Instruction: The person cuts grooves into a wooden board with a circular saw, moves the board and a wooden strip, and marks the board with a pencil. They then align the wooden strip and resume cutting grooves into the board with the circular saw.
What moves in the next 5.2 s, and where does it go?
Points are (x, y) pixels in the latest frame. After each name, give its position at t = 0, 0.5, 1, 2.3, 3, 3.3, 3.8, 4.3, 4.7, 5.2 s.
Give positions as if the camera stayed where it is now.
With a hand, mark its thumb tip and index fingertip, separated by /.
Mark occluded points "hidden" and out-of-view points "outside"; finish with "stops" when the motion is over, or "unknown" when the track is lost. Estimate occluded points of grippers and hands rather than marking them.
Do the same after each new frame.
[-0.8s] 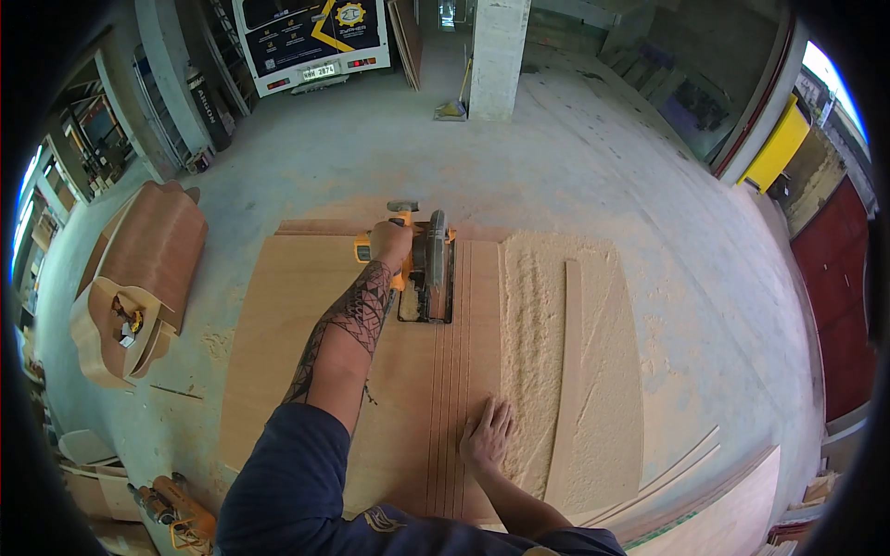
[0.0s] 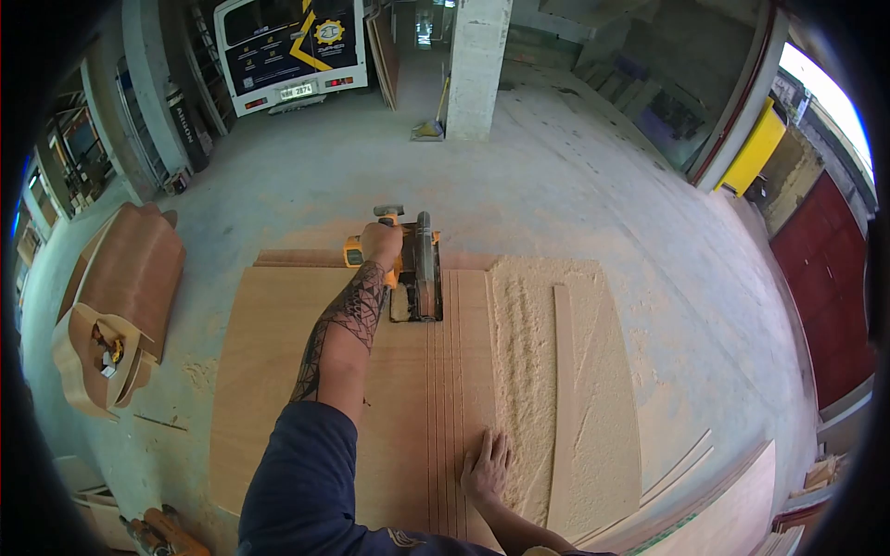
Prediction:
orange and grey circular saw: (410, 261) (386, 271) (356, 470) outside outside outside (395, 545) (392, 519) (392, 489) (391, 455)
left hand: (398, 227)/(391, 238) (355, 258)/(357, 261) (317, 480)/(321, 484) outside outside outside (380, 533)/(374, 542) (376, 501)/(373, 513) (375, 468)/(371, 478) (377, 433)/(371, 440)
right hand: (472, 454)/(493, 433) (473, 453)/(494, 432) (484, 463)/(495, 443) (494, 539)/(488, 516) (497, 542)/(491, 516) (492, 530)/(493, 507) (490, 541)/(492, 516) stops

